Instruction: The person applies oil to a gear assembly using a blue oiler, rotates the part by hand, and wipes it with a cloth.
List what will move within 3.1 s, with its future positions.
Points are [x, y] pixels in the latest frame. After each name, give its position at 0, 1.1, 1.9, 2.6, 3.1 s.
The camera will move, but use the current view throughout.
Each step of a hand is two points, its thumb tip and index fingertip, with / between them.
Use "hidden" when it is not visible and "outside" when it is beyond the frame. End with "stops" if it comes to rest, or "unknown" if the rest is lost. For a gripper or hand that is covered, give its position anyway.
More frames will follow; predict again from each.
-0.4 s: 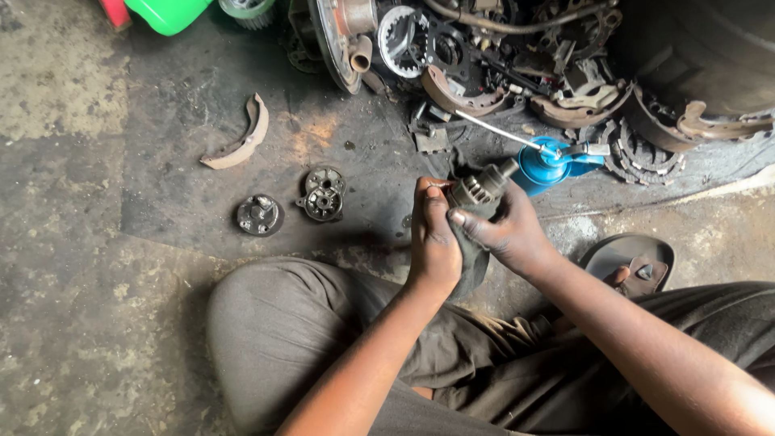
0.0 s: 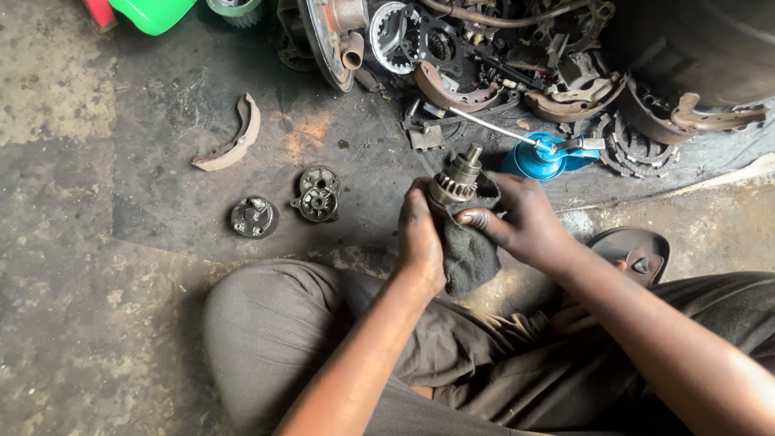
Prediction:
metal starter gear assembly: [458, 182] [466, 181] [479, 217] [467, 220] [453, 207]
dark green cloth rag: [470, 248] [434, 174] [473, 179] [486, 154] [473, 166]
left hand: [418, 187]/[444, 185] [427, 165]/[463, 176] [444, 185]/[455, 168] [449, 184]/[425, 158] [427, 174]/[415, 148]
right hand: [459, 222]/[466, 181] [480, 175]/[451, 188] [512, 165]/[462, 179] [523, 128]/[511, 120] [489, 168]/[486, 167]

